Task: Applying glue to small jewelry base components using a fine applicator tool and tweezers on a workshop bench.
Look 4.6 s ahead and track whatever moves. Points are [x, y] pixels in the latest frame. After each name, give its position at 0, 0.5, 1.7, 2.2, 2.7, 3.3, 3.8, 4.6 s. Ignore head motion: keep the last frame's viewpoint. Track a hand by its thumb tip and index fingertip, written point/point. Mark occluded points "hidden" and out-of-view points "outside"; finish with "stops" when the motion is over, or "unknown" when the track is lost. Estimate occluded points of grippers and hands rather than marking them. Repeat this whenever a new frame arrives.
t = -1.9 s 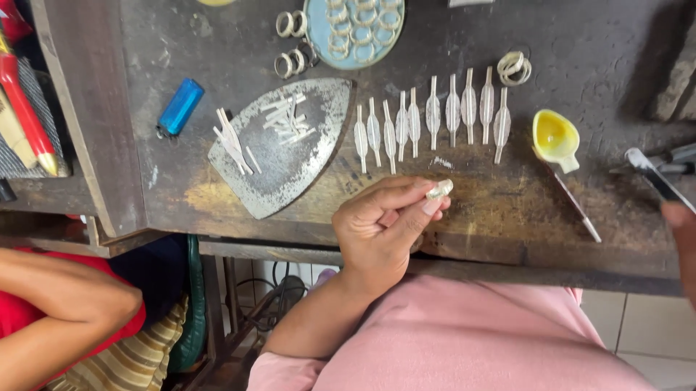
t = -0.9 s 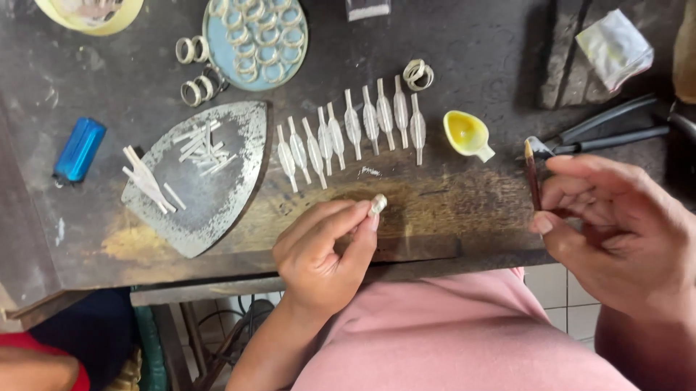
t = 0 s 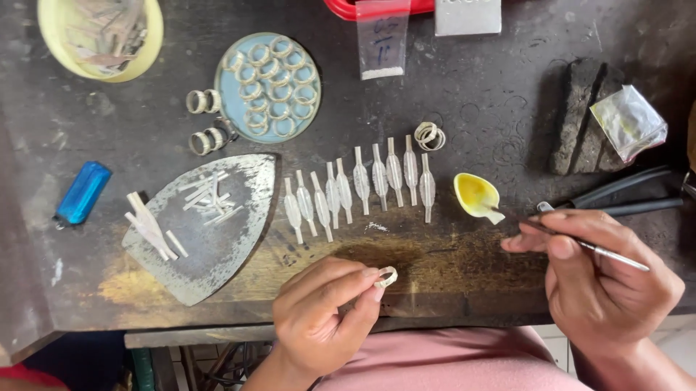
silver filigree ring: [385, 277] [389, 274] [386, 288] [386, 293] [389, 300] stops
fine brush with dark red handle: [568, 239] [554, 203] [583, 251] [518, 312] [457, 316] [459, 315] [454, 321] [449, 328]
left hand: [380, 282]/[374, 274] [381, 277]/[377, 270] [375, 285]/[376, 277] [378, 282]/[383, 280] [382, 282]/[389, 291] stops
right hand: [555, 232]/[553, 223] [549, 205]/[542, 211] [560, 221]/[561, 223] [539, 270]/[523, 263] [480, 284]/[471, 267] [482, 281]/[473, 266] [474, 286]/[470, 271] [467, 293]/[461, 273]

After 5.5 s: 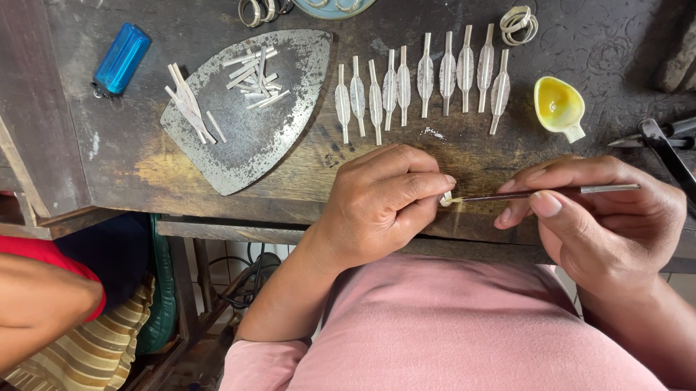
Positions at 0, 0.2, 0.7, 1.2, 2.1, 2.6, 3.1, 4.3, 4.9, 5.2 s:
silver filigree ring: [446, 198] [446, 198] [445, 196] [438, 185] [423, 155] [417, 153] [420, 154] [433, 190] [437, 193] [436, 195]
fine brush with dark red handle: [546, 193] [545, 192] [570, 187] [653, 180] [495, 140] [497, 141] [499, 142] [483, 151] [544, 180] [533, 179]
left hand: [436, 178]/[450, 183] [436, 178]/[450, 183] [440, 178]/[447, 182] [425, 170]/[436, 170] [418, 161]/[416, 152] [412, 159]/[411, 153] [415, 157]/[411, 153] [421, 177]/[428, 175] [428, 182]/[434, 176] [429, 182]/[443, 177]
right hand: [536, 200]/[535, 182] [538, 197]/[533, 180] [570, 191]/[569, 175] [654, 177]/[646, 172] [491, 130]/[486, 128] [494, 130]/[492, 129] [495, 135]/[494, 130] [472, 152]/[471, 138] [562, 184]/[541, 165] [542, 183]/[528, 170]

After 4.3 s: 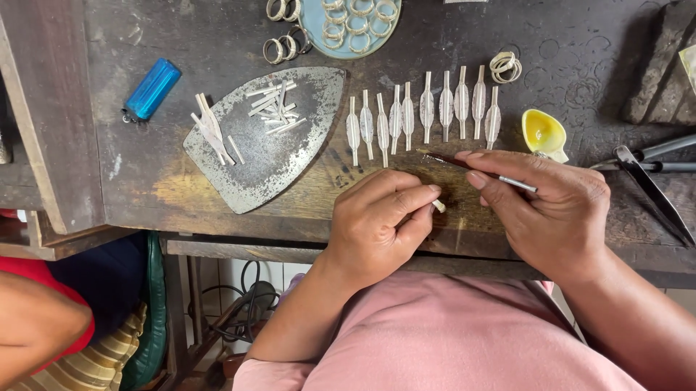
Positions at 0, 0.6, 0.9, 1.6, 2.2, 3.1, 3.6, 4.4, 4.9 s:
silver filigree ring: [438, 205] [442, 208] [442, 209] [442, 212] [441, 214] [453, 192] [460, 188] stops
fine brush with dark red handle: [481, 172] [536, 196] [526, 196] [525, 199] [527, 202] [562, 199] [550, 188] stops
left hand: [426, 195]/[434, 192] [433, 199]/[439, 192] [434, 198]/[448, 193] [434, 200]/[447, 196] [435, 202]/[445, 200] [454, 201]/[445, 197] [464, 200]/[458, 195] stops
right hand: [472, 172]/[470, 160] [552, 199]/[533, 184] [534, 199]/[521, 188] [528, 205]/[517, 191] [529, 217]/[523, 198] [574, 203]/[565, 190] [553, 190]/[547, 181] stops

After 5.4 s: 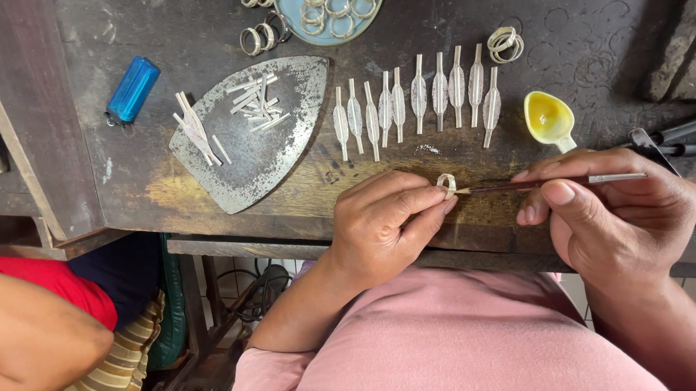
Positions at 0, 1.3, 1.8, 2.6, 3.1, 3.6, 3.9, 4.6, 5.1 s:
fine brush with dark red handle: [549, 184] [548, 186] [548, 185] [549, 184] [547, 187] [549, 186] [550, 186] [561, 193] [551, 190]
right hand: [552, 186]/[550, 176] [549, 189]/[549, 178] [549, 187]/[549, 177] [552, 185]/[550, 177] [549, 193]/[552, 183] [555, 191]/[554, 175] [553, 190]/[551, 176] [566, 201]/[562, 181] [551, 198]/[548, 179]

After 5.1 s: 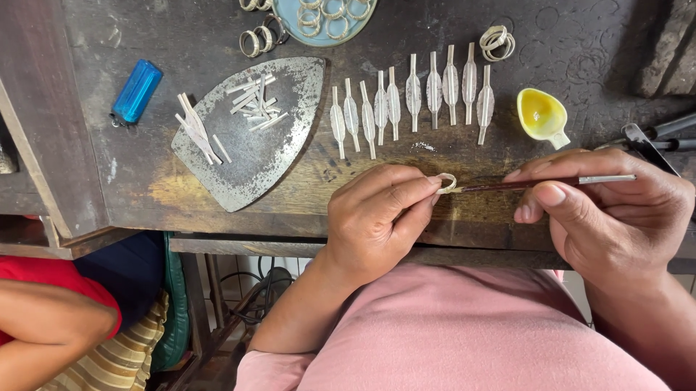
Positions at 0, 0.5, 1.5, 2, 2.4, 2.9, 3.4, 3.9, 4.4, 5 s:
silver filigree ring: [445, 184] [445, 183] [443, 183] [413, 172] [408, 169] [408, 171] [417, 178] stops
fine brush with dark red handle: [544, 184] [544, 184] [555, 181] [513, 153] [506, 154] [513, 154] [524, 175] [517, 177] [523, 177] [535, 177]
left hand: [436, 186]/[436, 182] [437, 186]/[437, 181] [436, 185]/[434, 184] [420, 179]/[411, 178] [413, 175]/[406, 173] [413, 180]/[406, 178] [417, 183]/[413, 188] [418, 182]/[415, 190] [418, 182]/[415, 190] [419, 193]/[411, 188]
right hand: [543, 192]/[541, 173] [544, 190]/[546, 176] [557, 181]/[554, 172] [511, 150]/[509, 146] [503, 151]/[506, 146] [513, 149]/[515, 143] [536, 182]/[527, 161] [519, 185]/[516, 166] [526, 183]/[523, 164] [551, 182]/[535, 165]

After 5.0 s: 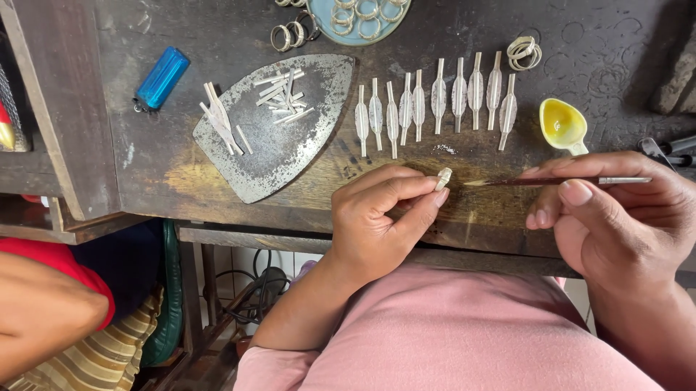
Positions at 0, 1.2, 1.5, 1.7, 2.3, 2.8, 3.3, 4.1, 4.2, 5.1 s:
silver filigree ring: [443, 178] [440, 177] [443, 176] [451, 177] [457, 180] [457, 178] [452, 174] [449, 176] [449, 175] [442, 185]
fine brush with dark red handle: [557, 181] [494, 198] [500, 202] [532, 214] [551, 184] [548, 184] [559, 185] [553, 185] [566, 187] [563, 201]
left hand: [444, 190]/[438, 185] [442, 186]/[438, 185] [443, 184]/[438, 182] [446, 183]/[443, 178] [450, 186]/[448, 180] [450, 183]/[450, 177] [455, 188]/[448, 182] [455, 188]/[447, 185] [454, 186]/[447, 185] [437, 192]/[437, 186]
right hand: [573, 186]/[557, 170] [490, 215]/[481, 214] [505, 227]/[487, 228] [534, 226]/[525, 222] [570, 182]/[558, 176] [562, 184]/[553, 176] [592, 187]/[569, 178] [582, 188]/[561, 174] [597, 192]/[575, 173] [580, 204]/[566, 197]

